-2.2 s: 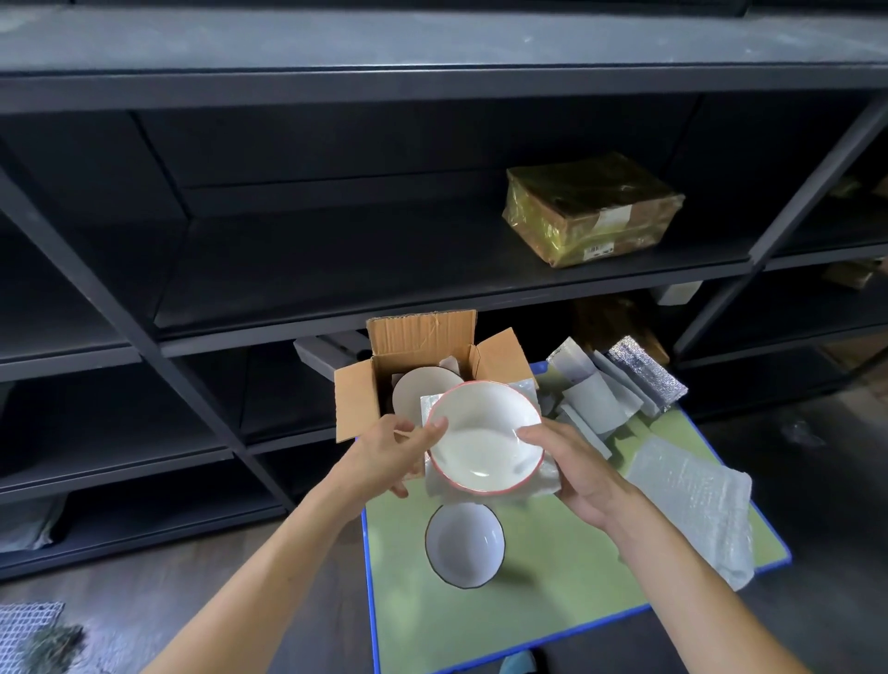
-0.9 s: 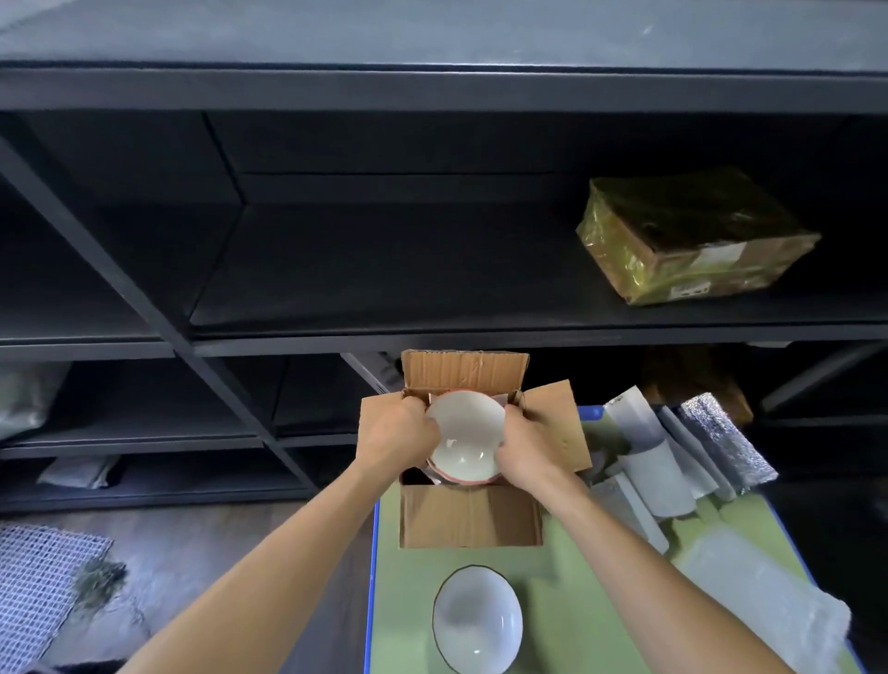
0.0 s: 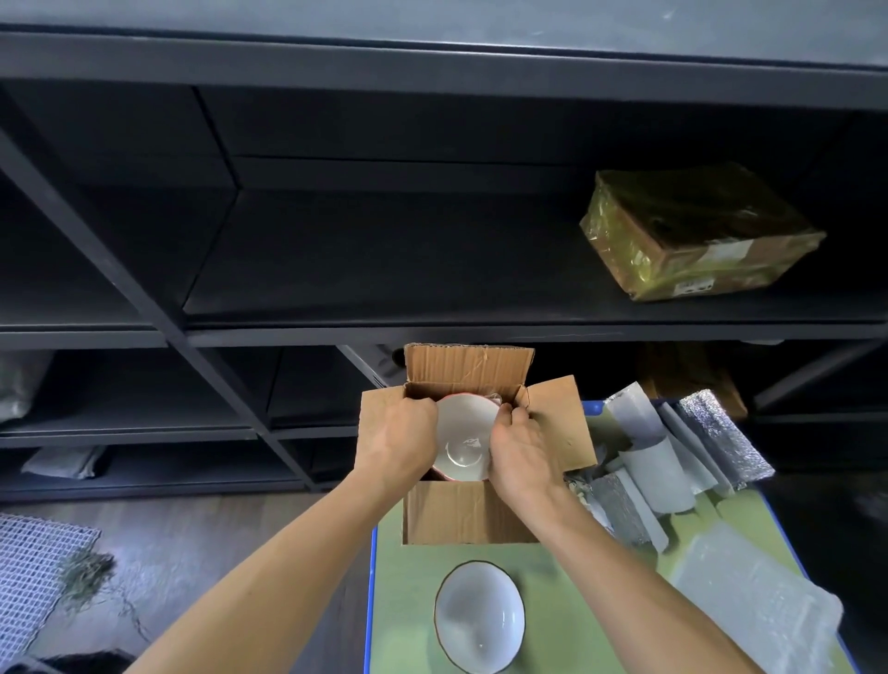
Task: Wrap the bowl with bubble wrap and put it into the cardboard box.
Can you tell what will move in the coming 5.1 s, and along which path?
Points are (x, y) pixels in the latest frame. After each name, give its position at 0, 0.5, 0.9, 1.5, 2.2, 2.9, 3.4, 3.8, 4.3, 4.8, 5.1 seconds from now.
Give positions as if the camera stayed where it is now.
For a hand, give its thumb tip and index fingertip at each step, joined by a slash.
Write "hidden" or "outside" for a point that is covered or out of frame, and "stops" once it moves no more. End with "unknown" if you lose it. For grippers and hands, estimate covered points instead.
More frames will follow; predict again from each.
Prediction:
bubble wrap sheet: (759, 595) (759, 595) (759, 595) (759, 595) (759, 595) (759, 595) (715, 605) (702, 605) (701, 602) (690, 538) (619, 497)
left hand: (419, 426)/(419, 431) (433, 416)/(435, 409) (400, 424)/(395, 422) (405, 429)/(401, 414) (405, 470)/(405, 442) (560, 584)/(562, 569) (722, 620)/(703, 591) (696, 609)/(682, 586) (689, 595)/(686, 600) (678, 575)/(685, 584) (592, 548)/(594, 569)
right hand: (503, 451)/(509, 401) (504, 451)/(505, 403) (426, 461)/(502, 405) (424, 461)/(497, 397) (473, 470)/(496, 454) (619, 600)/(625, 560) outside outside (787, 666)/outside (788, 604)/(801, 606) (720, 560)/(726, 573)

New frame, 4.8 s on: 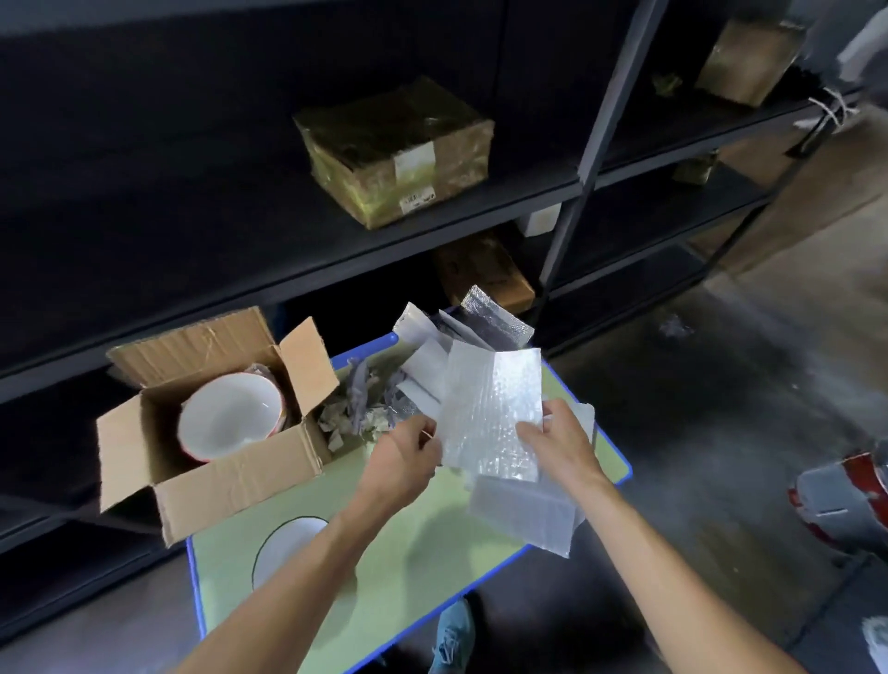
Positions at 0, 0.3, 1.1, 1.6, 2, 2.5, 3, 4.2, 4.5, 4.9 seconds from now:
white bowl with dark brown rim: (291, 553) (291, 553) (291, 553) (291, 553) (304, 565) (329, 559) (380, 528) (275, 484) (210, 446) (209, 401)
bubble wrap sheet: (490, 411) (414, 408) (396, 463) (400, 506) (415, 519) (429, 513) (409, 524) (318, 501) (272, 477) (254, 441)
left hand: (434, 445)/(437, 449) (345, 458)/(348, 475) (277, 527)/(290, 521) (272, 557)/(269, 524) (257, 578)/(263, 530) (274, 565)/(296, 532) (323, 533)/(343, 504) (219, 483)/(235, 483) (153, 442)/(178, 449) (155, 392)/(172, 407)
right hand: (521, 426)/(530, 422) (453, 417)/(460, 424) (427, 477)/(431, 485) (433, 525)/(435, 531) (447, 541)/(443, 547) (458, 541)/(452, 545) (426, 526)/(403, 515) (313, 482)/(310, 485) (259, 433)/(267, 458) (250, 399)/(252, 402)

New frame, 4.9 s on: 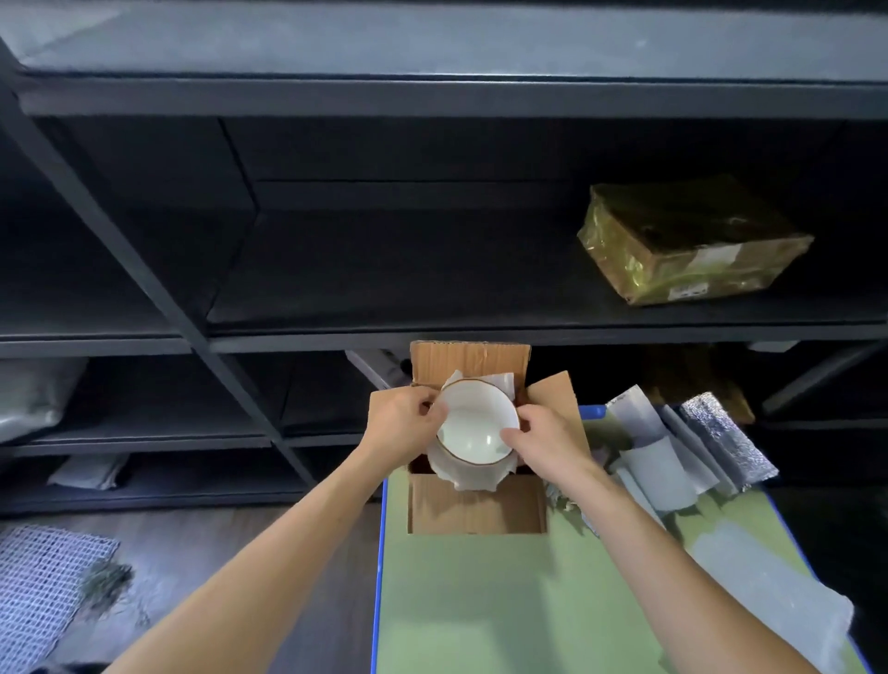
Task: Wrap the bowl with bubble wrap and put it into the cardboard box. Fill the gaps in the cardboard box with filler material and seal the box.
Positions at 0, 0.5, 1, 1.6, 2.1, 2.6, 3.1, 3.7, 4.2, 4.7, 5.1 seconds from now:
bubble wrap sheet: (473, 464) (473, 464) (473, 458) (494, 398) stops
left hand: (442, 397)/(442, 412) (435, 400)/(438, 413) (432, 395)/(442, 393) (444, 413)/(442, 408) (429, 393)/(439, 396) (445, 388)/(444, 396) (416, 422)/(409, 400) (416, 426)/(407, 402) (415, 444)/(401, 408) (446, 453)/(446, 435) (561, 500)/(560, 499)
right hand: (508, 434)/(508, 437) (509, 433)/(506, 420) (516, 425)/(501, 425) (505, 445)/(510, 413) (494, 449)/(498, 402) (441, 451)/(494, 405) (434, 454)/(491, 391) (434, 457)/(495, 394) (432, 457)/(492, 395) (492, 473)/(507, 436) (607, 518)/(602, 496)

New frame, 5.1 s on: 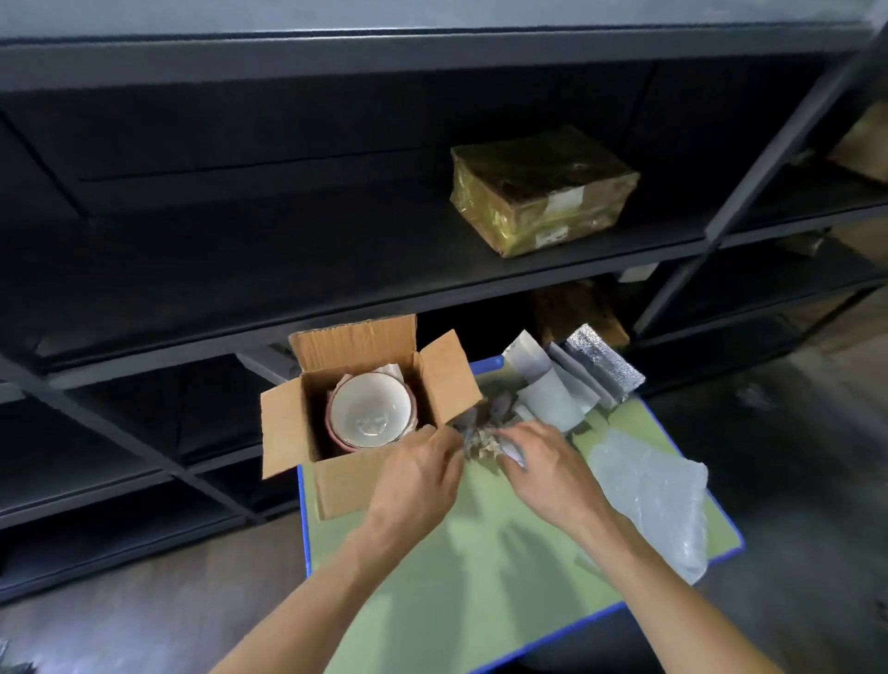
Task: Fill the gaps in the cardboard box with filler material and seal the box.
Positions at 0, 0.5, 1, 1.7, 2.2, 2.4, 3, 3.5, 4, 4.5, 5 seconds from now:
bubble wrap sheet: (652, 496) (652, 496) (653, 501) (653, 488) (662, 468) (667, 462) (654, 472) (671, 463) (684, 457) (617, 404) (483, 356)
left hand: (458, 447)/(458, 447) (583, 465)/(581, 453) (628, 493)/(616, 468) (619, 485)/(609, 455) (615, 478)/(604, 447) (617, 465)/(599, 442) (606, 492)/(599, 447) (589, 497)/(592, 485) (593, 481)/(582, 482) (550, 416)/(549, 420) (403, 402)/(407, 395)
right hand: (502, 452)/(497, 434) (630, 474)/(626, 452) (697, 508)/(710, 501) (707, 483)/(710, 485) (725, 469)/(708, 459) (731, 467)/(710, 456) (682, 483)/(683, 475) (706, 472)/(705, 471) (722, 454)/(715, 458) (642, 396)/(636, 390) (521, 345)/(510, 353)

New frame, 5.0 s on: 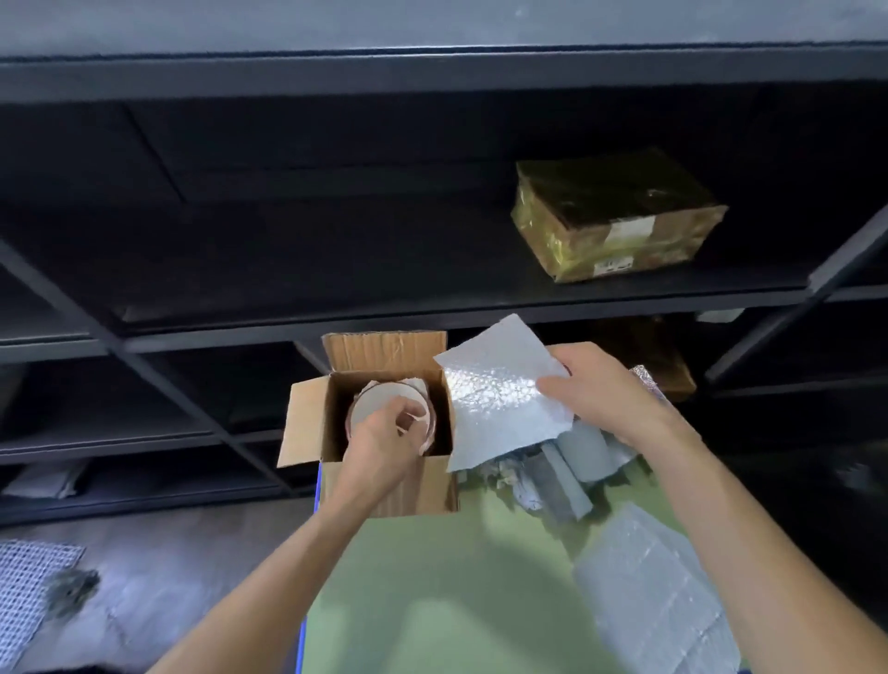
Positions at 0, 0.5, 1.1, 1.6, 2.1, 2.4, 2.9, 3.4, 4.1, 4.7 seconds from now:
bubble wrap sheet: (502, 391) (444, 392) (429, 397) (422, 389) (420, 395) (424, 398) (423, 392) (425, 391) (430, 395) (441, 409)
left hand: (419, 420)/(424, 414) (408, 434)/(414, 425) (443, 452)/(431, 450) (428, 432)/(421, 442) (423, 432)/(413, 439) (424, 427)/(420, 426) (429, 429)/(423, 435) (432, 436)/(414, 448) (436, 429)/(420, 438) (439, 430)/(430, 439)
right hand: (547, 384)/(532, 392) (488, 380)/(469, 388) (458, 378)/(446, 387) (437, 374)/(437, 382) (437, 382)/(441, 398) (439, 393)/(439, 404) (439, 403)/(436, 404) (432, 384)/(435, 392) (444, 392)/(434, 386) (469, 395)/(460, 397)

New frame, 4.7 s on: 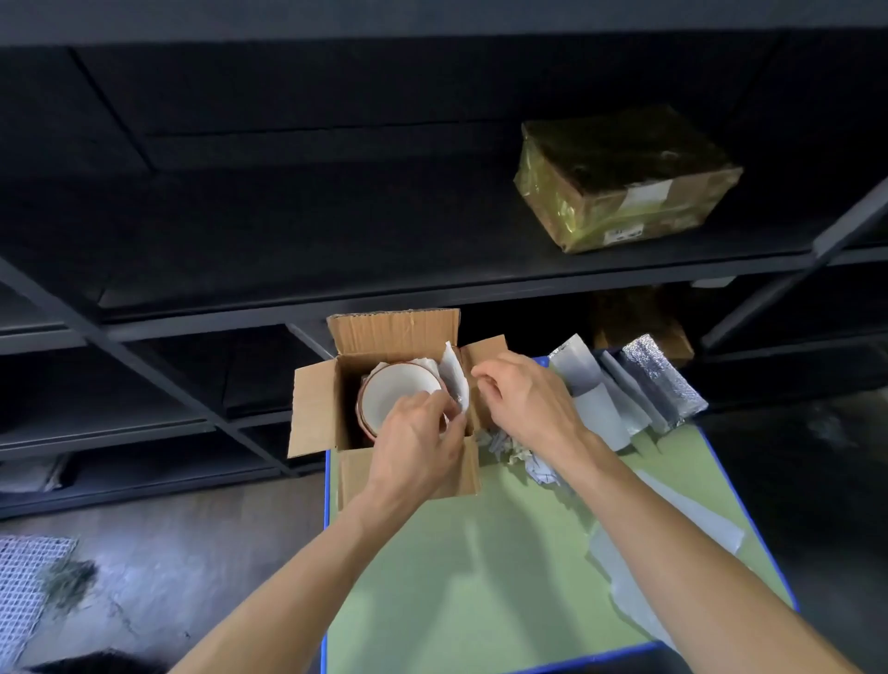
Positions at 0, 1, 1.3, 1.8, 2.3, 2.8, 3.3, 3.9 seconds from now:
bubble wrap sheet: (670, 545) (684, 562) (679, 560) (699, 544) (653, 427) (544, 355) (488, 359) (450, 369)
left hand: (459, 413)/(449, 422) (638, 530)/(621, 504) (628, 532)/(613, 503) (623, 505)/(625, 515) (542, 409)/(550, 419) (468, 383)/(468, 370) (433, 357)/(435, 364) (432, 353)/(432, 357)
right hand: (488, 375)/(478, 377) (717, 591)/(733, 578) (702, 588)/(737, 560) (715, 552)/(714, 550) (691, 452)/(683, 455) (603, 362)/(615, 366) (546, 348)/(536, 357) (490, 360)/(477, 368)

